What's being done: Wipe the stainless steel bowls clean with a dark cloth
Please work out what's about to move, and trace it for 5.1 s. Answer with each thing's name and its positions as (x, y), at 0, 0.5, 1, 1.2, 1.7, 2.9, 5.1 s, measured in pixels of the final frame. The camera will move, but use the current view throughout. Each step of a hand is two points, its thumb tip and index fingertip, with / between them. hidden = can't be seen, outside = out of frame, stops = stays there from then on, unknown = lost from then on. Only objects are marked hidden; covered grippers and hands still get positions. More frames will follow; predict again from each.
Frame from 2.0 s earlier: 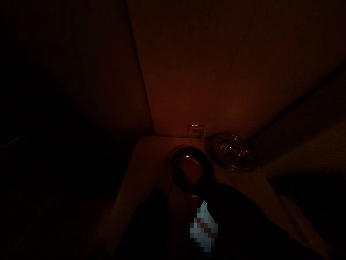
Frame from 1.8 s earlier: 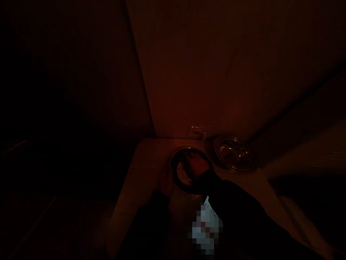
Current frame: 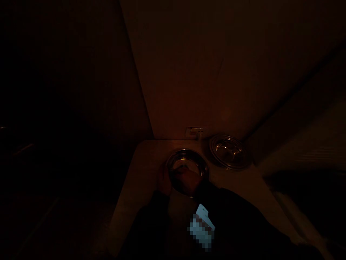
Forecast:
dark cloth: (178, 175) (185, 165) (180, 178) (177, 167) (177, 171) (192, 170) (186, 182)
right hand: (174, 184)/(173, 178) (183, 168)/(182, 162) (178, 184)/(175, 179) (178, 175)/(175, 169) (176, 175)/(174, 169) (190, 175)/(188, 169) (185, 188)/(183, 183)

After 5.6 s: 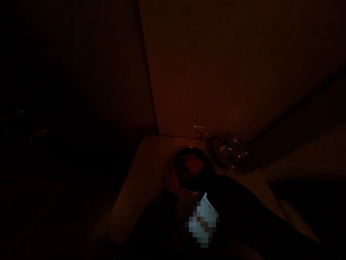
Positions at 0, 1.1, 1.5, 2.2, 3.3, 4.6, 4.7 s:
dark cloth: (182, 165) (189, 161) (189, 178) (183, 170) (186, 179) (190, 177) (186, 175)
left hand: (172, 163)/(173, 156) (175, 161)/(176, 158) (175, 155)/(178, 151) (173, 157)/(176, 153) stops
right hand: (182, 172)/(180, 165) (186, 166)/(186, 161) (192, 185)/(187, 184) (181, 177)/(180, 170) (183, 182)/(181, 175) (192, 186)/(189, 182) (186, 182)/(184, 177)

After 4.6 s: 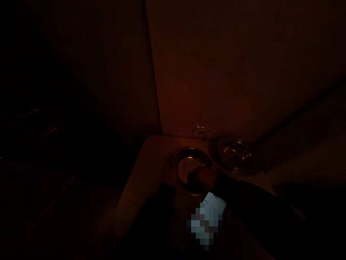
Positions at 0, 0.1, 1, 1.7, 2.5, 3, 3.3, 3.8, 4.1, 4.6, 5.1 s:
dark cloth: (193, 177) (189, 175) (195, 179) (189, 176) (184, 169) (192, 175) (187, 164) (196, 179) (186, 168) (199, 177) (187, 177)
right hand: (194, 186)/(192, 182) (189, 182)/(186, 177) (193, 184)/(191, 178) (189, 183)/(187, 177) (182, 172)/(180, 165) (190, 181)/(188, 175) (183, 168)/(182, 161) (194, 185)/(191, 178) (183, 172)/(181, 165) (197, 182)/(195, 178) (186, 179)/(183, 172)

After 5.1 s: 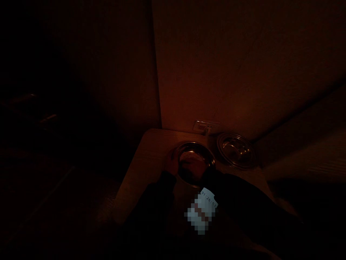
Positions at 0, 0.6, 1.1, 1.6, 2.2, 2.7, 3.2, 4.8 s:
dark cloth: (185, 170) (181, 159) (182, 170) (187, 178) (192, 165) (189, 172) (188, 175) (185, 171)
right hand: (184, 172)/(182, 165) (176, 164)/(177, 157) (178, 175)/(176, 167) (190, 184)/(180, 175) (201, 171)/(192, 167) (196, 178)/(187, 173) (194, 191)/(184, 178) (185, 183)/(180, 171)

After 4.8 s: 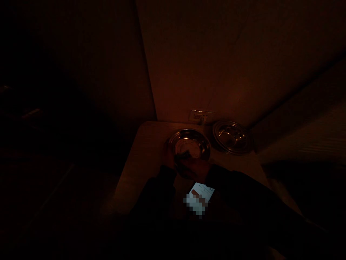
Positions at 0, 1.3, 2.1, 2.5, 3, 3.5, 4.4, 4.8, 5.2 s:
stainless steel bowl: (189, 149) (191, 153) (192, 155) (193, 158) (193, 157) (188, 158) stops
dark cloth: (183, 160) (183, 164) (182, 163) (189, 169) (189, 170) (181, 168) (179, 168) (179, 164) (188, 170)
left hand: (169, 142)/(171, 137) (172, 142)/(175, 140) (174, 141)/(178, 139) (177, 141)/(181, 140) (178, 140)/(180, 139) (168, 149)/(171, 144) (169, 142)/(173, 140) stops
right hand: (183, 172)/(177, 161) (180, 174)/(177, 164) (177, 175)/(174, 163) (185, 181)/(181, 170) (188, 182)/(183, 171) (174, 177)/(172, 165) (180, 181)/(175, 170) (175, 180)/(172, 169) (186, 185)/(183, 176)

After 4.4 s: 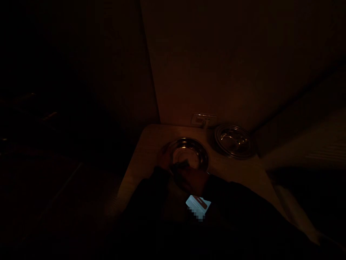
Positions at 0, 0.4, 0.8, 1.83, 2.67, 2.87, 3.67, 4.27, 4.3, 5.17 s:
dark cloth: (180, 170) (180, 166) (188, 172) (182, 171) (178, 171) (184, 175) (185, 171) stops
left hand: (171, 144)/(175, 142) (172, 145)/(176, 142) (173, 145)/(176, 143) (177, 143)/(179, 142) (165, 152)/(169, 147) (168, 150)/(172, 146) (168, 148)/(173, 145) (170, 144)/(174, 142) (170, 144)/(174, 142) (168, 144)/(173, 145)
right hand: (180, 182)/(176, 172) (175, 181)/(173, 170) (187, 187)/(184, 178) (179, 185)/(175, 170) (174, 183)/(170, 170) (184, 188)/(179, 178) unknown

